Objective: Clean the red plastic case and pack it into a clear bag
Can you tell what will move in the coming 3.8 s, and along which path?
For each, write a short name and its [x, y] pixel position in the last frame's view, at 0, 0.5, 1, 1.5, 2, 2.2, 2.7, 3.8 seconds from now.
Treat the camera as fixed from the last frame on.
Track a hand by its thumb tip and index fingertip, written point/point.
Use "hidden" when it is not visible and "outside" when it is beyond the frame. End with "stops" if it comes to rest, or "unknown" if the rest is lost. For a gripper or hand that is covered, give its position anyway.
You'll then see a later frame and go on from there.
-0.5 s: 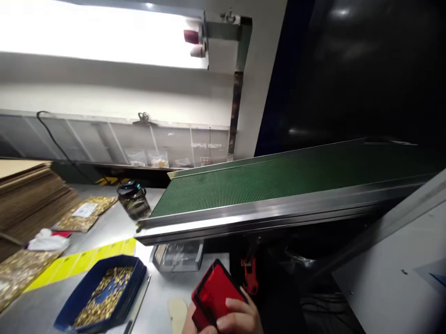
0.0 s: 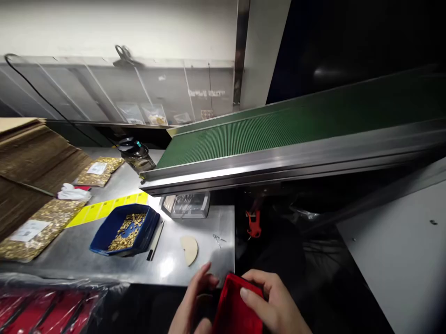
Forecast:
red plastic case with black rim: [237, 309] outside outside outside outside outside outside outside
small metal nail clippers: [219, 240] [219, 240] [219, 240] [219, 240] [219, 240] [219, 240] [219, 240] [237, 265]
right hand: [237, 290]/[234, 292] [248, 287]/[238, 312] [244, 287]/[244, 321] [248, 292]/[244, 327] [249, 290]/[242, 324] [258, 285]/[260, 319] [265, 280]/[257, 307] [236, 272]/[235, 270]

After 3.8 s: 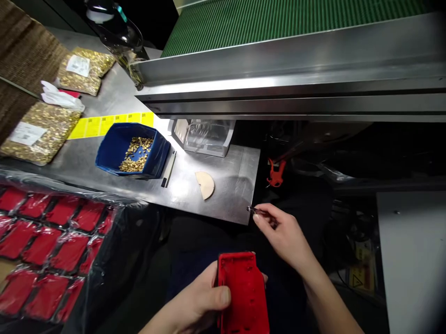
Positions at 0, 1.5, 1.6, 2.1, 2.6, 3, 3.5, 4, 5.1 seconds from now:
red plastic case with black rim: [242, 293] [255, 298] [255, 298] [255, 298] [254, 295] [246, 276] [248, 270] [248, 270] [204, 247]
small metal nail clippers: [256, 212] [252, 260] [247, 263] [245, 263] [264, 262] [253, 274] [246, 281] [249, 268] [234, 182]
left hand: [231, 301]/[256, 268] [256, 298]/[269, 278] [257, 299]/[270, 282] [258, 298]/[273, 285] [258, 309]/[272, 281] [260, 329]/[254, 245] [265, 332]/[255, 245] [264, 307]/[254, 245] [180, 236]/[208, 218]
right hand: [256, 218]/[253, 215] [259, 269]/[254, 266] [256, 272]/[250, 268] [254, 274]/[246, 261] [267, 272]/[261, 271] [255, 284]/[249, 286] [247, 285]/[245, 298] [250, 271]/[250, 288] [224, 235]/[223, 228]

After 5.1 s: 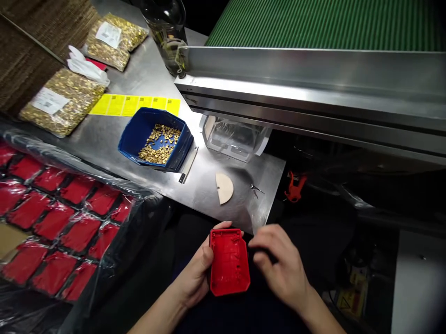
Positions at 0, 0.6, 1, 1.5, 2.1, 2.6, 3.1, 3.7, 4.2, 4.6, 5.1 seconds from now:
red plastic case with black rim: [229, 262] [221, 263] [249, 270] [243, 306] [232, 277] [243, 285] [242, 277] [237, 261] [235, 262] [237, 261] [236, 267]
left hand: [207, 247]/[230, 226] [206, 224]/[224, 232] [226, 241]/[242, 238] [230, 282]/[248, 246] [239, 293]/[232, 237] [234, 279]/[244, 249] [226, 253]/[243, 240] [223, 235]/[237, 239] [222, 233]/[234, 229] [238, 288]/[233, 226] [232, 240]/[234, 230]
right hand: [252, 254]/[249, 244] [235, 291]/[228, 289] [270, 260]/[264, 270] [253, 257]/[249, 280] [242, 289]/[230, 283] [251, 295]/[243, 295] [252, 286]/[247, 288] [244, 281]/[238, 284] [238, 270]/[232, 272] [241, 252]/[229, 252] [235, 261]/[227, 263]

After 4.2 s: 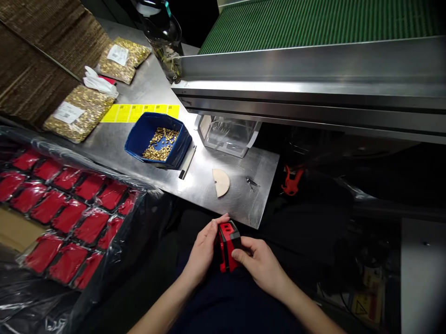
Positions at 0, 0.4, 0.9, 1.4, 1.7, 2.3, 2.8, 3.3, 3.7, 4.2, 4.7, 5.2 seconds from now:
red plastic case with black rim: [229, 246] [229, 242] [228, 247] [229, 249] [229, 241] [218, 240] [199, 270] [191, 248] [230, 266] [221, 281] [227, 293] [229, 303]
cream half-round sponge: [222, 182] [222, 182] [222, 182] [222, 182] [222, 182] [222, 182] [222, 182] [236, 213] [257, 254] [270, 269] [264, 312] [236, 326]
left hand: [217, 220]/[229, 218] [229, 262]/[227, 212] [225, 224]/[228, 217] [224, 219]/[230, 222] [234, 259]/[232, 216] [198, 216]/[225, 217] [174, 251]/[200, 236] [184, 253]/[180, 218] [201, 258]/[216, 234] [216, 255]/[231, 236] [216, 254]/[231, 247] [227, 256]/[240, 255]
right hand: [230, 251]/[226, 255] [231, 231]/[223, 236] [226, 239]/[221, 245] [226, 238]/[224, 247] [232, 224]/[225, 236] [225, 250]/[218, 249] [223, 196]/[227, 194] [223, 211]/[223, 209] [251, 252]/[236, 242] [263, 278]/[247, 251] [259, 321]/[267, 329] outside

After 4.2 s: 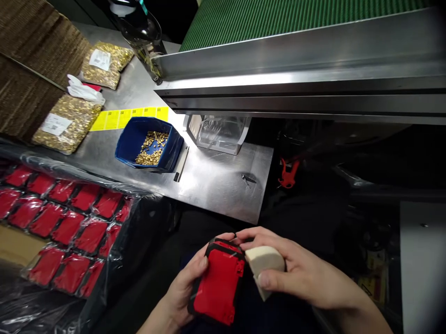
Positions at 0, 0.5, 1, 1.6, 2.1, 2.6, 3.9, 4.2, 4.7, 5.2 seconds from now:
red plastic case with black rim: [218, 282] [224, 294] [228, 302] [226, 303] [224, 303] [220, 304] [223, 297] [225, 293] stops
cream half-round sponge: [265, 267] [261, 309] [237, 324] [243, 322] [244, 315] [247, 314] [246, 303] [238, 301] [237, 285] [232, 290]
left hand: [212, 257]/[227, 236] [210, 257]/[227, 247] [223, 256]/[237, 254] [225, 252]/[240, 256] [224, 252]/[236, 256] [222, 253]/[235, 257] [224, 249]/[238, 258] [227, 249]/[241, 261] [224, 247]/[237, 256] [224, 247]/[237, 256]
right hand: [257, 277]/[241, 250] [256, 318]/[265, 325] outside outside/[255, 330] [254, 327]/[255, 326] [253, 323]/[256, 326] [256, 326]/[265, 328] [249, 321]/[258, 323] [245, 305]/[254, 308] [241, 302]/[251, 302]

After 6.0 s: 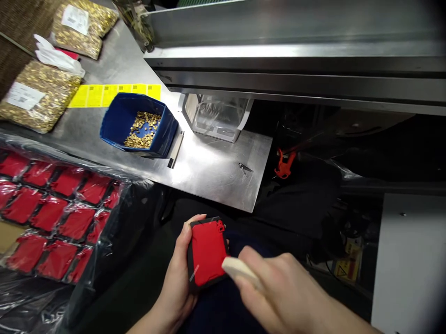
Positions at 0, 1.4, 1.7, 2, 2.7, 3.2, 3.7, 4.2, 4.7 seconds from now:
red plastic case with black rim: [208, 252] [187, 232] [188, 234] [189, 241] [190, 241] [209, 243] [200, 229] [215, 224] [213, 219]
cream half-round sponge: [240, 272] [209, 160] stops
orange air blow gun: [284, 164] [280, 165] [284, 172] [256, 230] [224, 244] [238, 228] [285, 179] [279, 164] [278, 163]
left hand: [191, 224]/[203, 218] [173, 212]/[190, 206] [175, 218]/[187, 209] [181, 225]/[186, 214] [176, 226]/[189, 214] [200, 254]/[215, 220] [189, 214]/[197, 204] [206, 209]/[213, 200] [205, 205]/[217, 202]
right hand: [242, 269]/[245, 275] [291, 164]/[281, 155] [292, 169]/[279, 165] [271, 230]/[264, 223] [237, 252]/[239, 243] [251, 231]/[259, 230] [290, 176]/[279, 168] [277, 166]/[272, 155] [277, 166]/[272, 157]

